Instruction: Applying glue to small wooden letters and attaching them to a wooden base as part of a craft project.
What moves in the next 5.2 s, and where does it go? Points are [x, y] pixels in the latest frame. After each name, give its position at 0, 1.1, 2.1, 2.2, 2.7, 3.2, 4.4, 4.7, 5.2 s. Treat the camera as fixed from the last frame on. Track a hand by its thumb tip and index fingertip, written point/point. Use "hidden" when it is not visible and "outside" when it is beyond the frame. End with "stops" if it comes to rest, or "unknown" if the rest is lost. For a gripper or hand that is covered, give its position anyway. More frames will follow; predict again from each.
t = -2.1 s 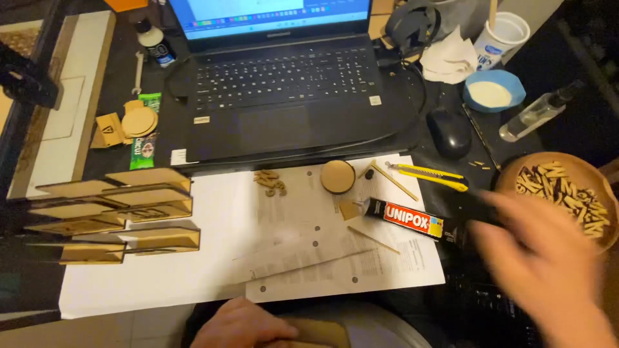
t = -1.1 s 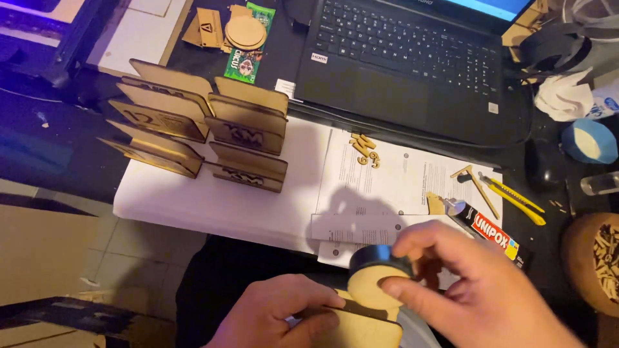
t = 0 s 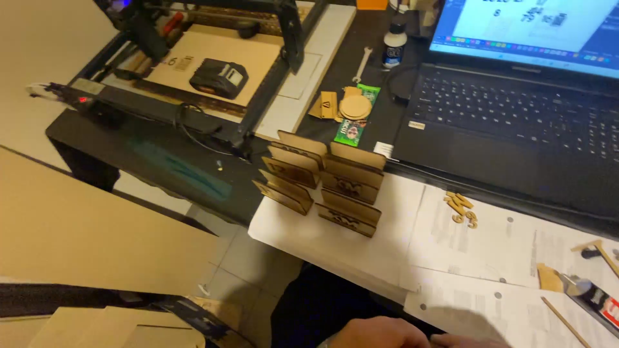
wooden letter M: [456, 206] [456, 206] [456, 206] [456, 206] [456, 206] [456, 206] [486, 208] [471, 233] [459, 258]
Unipox glue tube: [598, 302] [598, 302] [605, 309] [605, 307] [604, 304] [609, 304] outside stops
wooden glue applicator stick: [566, 322] [566, 322] [566, 322] [566, 322] [566, 322] [566, 322] [618, 283] [579, 253] [574, 259]
left hand: outside [450, 250]/[448, 230] [471, 216]/[459, 223] [471, 215]/[462, 225] [431, 184]/[443, 196] [434, 192]/[450, 205] [494, 218]/[499, 198] [468, 246]/[493, 223] [457, 272]/[476, 246]
right hand: outside/[427, 342] outside [602, 328]/[605, 312] [601, 326]/[607, 309] [599, 327]/[607, 313] [600, 330]/[608, 312] [618, 294]/[608, 276] [581, 253]/[581, 269] [572, 257]/[578, 276]

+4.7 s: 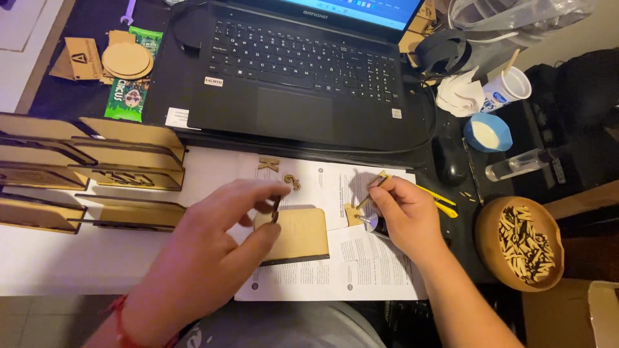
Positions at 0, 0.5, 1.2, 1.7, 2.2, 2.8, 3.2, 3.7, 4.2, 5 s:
wooden letter M: [276, 209] [270, 238] [280, 244] [339, 238] [362, 233] [369, 256] [369, 262] [366, 259] stops
wooden glue applicator stick: [372, 190] [370, 197] [385, 188] [439, 193] [462, 236] [435, 248] [432, 251] [437, 250] [429, 247] [422, 235]
left hand: [269, 228]/[291, 193] [266, 258]/[283, 220] [275, 262]/[290, 231] [334, 254]/[346, 220] [364, 254]/[365, 220] [360, 268]/[366, 233] [353, 273]/[349, 231] [341, 268]/[347, 226] [341, 267]/[350, 224] [344, 262]/[349, 227]
right hand: [374, 191]/[375, 204] [368, 196]/[374, 210] [386, 178]/[387, 193] [450, 183]/[442, 188] [476, 230]/[469, 239] [438, 242]/[436, 249] [434, 238]/[435, 252] [448, 242]/[446, 252] [438, 234]/[437, 252] [436, 233]/[428, 235]

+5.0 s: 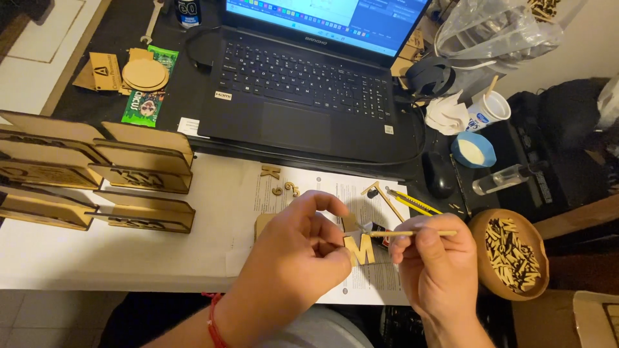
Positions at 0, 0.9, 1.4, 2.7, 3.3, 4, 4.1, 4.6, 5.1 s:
wooden letter M: [360, 249] [369, 252] [373, 255] [367, 256] [369, 257] [371, 262] [370, 262] [364, 258] [363, 248]
wooden glue applicator stick: [412, 233] [420, 249] [423, 245] [415, 247] [416, 254] [414, 245] [414, 246] [431, 273] [408, 255]
left hand: [342, 255]/[346, 225] [355, 258]/[359, 224] [358, 265]/[366, 251] [354, 262]/[357, 252] [355, 262]/[360, 254] [356, 270]/[359, 258] [353, 268]/[358, 256] [354, 263]/[357, 253] [360, 269]/[346, 259]
right hand: [424, 231]/[417, 234] [427, 244]/[425, 250] [430, 236]/[427, 250] [424, 240]/[421, 253] [422, 248]/[420, 258] [425, 239]/[421, 250] [425, 241]/[422, 255] [446, 272]/[440, 264] [392, 268]/[408, 249]

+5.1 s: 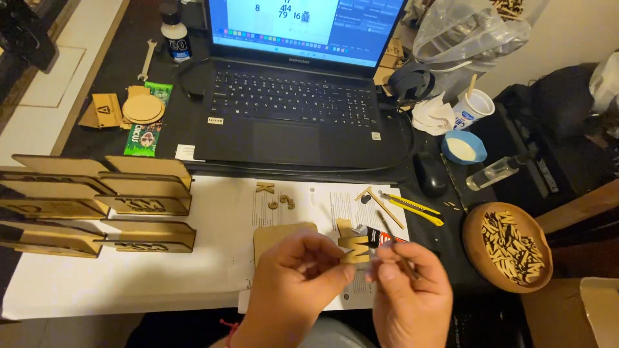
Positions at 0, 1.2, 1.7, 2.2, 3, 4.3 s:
wooden letter M: [354, 250] [359, 289] [338, 280] [339, 290] [332, 292] [334, 299]
wooden glue applicator stick: [399, 253] [374, 255] [419, 300] [398, 285] [402, 278] [386, 299]
left hand: [353, 271]/[339, 262] [351, 311]/[361, 272] [332, 302]/[325, 263] [329, 315]/[324, 275] [323, 320]/[319, 275] [324, 326]/[325, 280]
right hand: [384, 268]/[398, 248] [370, 274]/[373, 257] [443, 311]/[421, 300] [421, 274]/[400, 278] [427, 284]/[406, 275] [406, 295]/[389, 290]

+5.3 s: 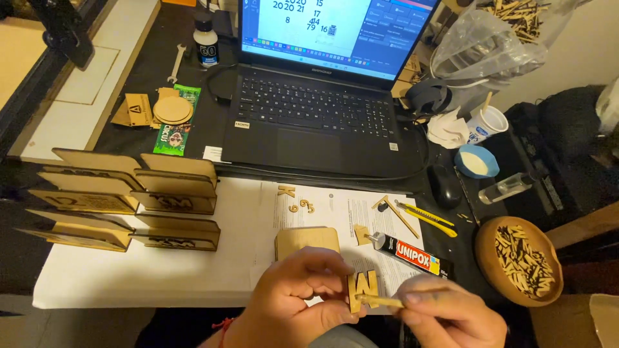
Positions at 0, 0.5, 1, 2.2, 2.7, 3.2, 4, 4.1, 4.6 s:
wooden letter M: [363, 290] [365, 290] [365, 289] [357, 294] [360, 299] [360, 301] [359, 300] [356, 297] [359, 305]
wooden glue applicator stick: [395, 303] [394, 307] [399, 288] [394, 306] [388, 296] [392, 296] [397, 297] [388, 318] [393, 310]
left hand: [359, 313]/[361, 296] [359, 315]/[361, 296] [364, 312]/[367, 294] [348, 321]/[350, 283] [354, 321]/[362, 309] [351, 325]/[353, 286] [352, 322]/[356, 297] [352, 321]/[358, 304] [349, 325]/[353, 290]
right hand: [405, 314]/[408, 299] [409, 313]/[414, 296] [415, 292]/[420, 278] [414, 312]/[410, 295] [401, 299]/[407, 289] [408, 301]/[407, 287] [410, 307]/[405, 288] [403, 327]/[399, 306] [410, 315]/[407, 298]

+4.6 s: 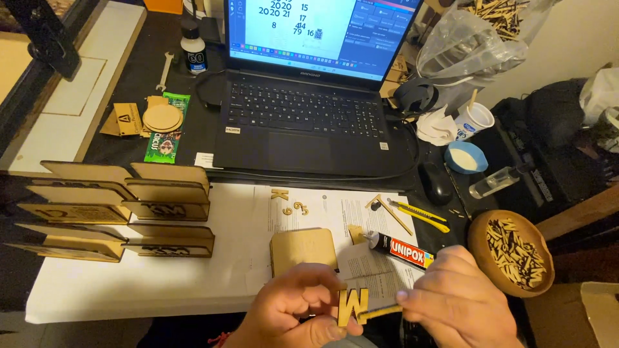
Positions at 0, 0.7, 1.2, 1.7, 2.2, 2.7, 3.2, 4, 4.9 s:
wooden letter M: [353, 306] [357, 308] [357, 310] [356, 310] [353, 311] [308, 279] [326, 277] [326, 242] [316, 241]
wooden glue applicator stick: [387, 310] [375, 305] [374, 299] [372, 305] [371, 296] [423, 284] [363, 326] [351, 244] [331, 248]
left hand: [344, 327]/[347, 292] [345, 328]/[346, 290] [345, 329]/[347, 290] [343, 329]/[342, 289] [341, 328]/[343, 287] [310, 302]/[297, 263] [314, 285]/[321, 276] [305, 291]/[306, 287] [307, 267]/[308, 240]
right hand: [404, 314]/[400, 297] [395, 307]/[387, 293] [393, 305]/[387, 288] [385, 312]/[383, 293] [387, 305]/[384, 289] [434, 287]/[439, 283] [355, 314]/[351, 296] [338, 258]/[331, 231] [323, 258]/[316, 240]

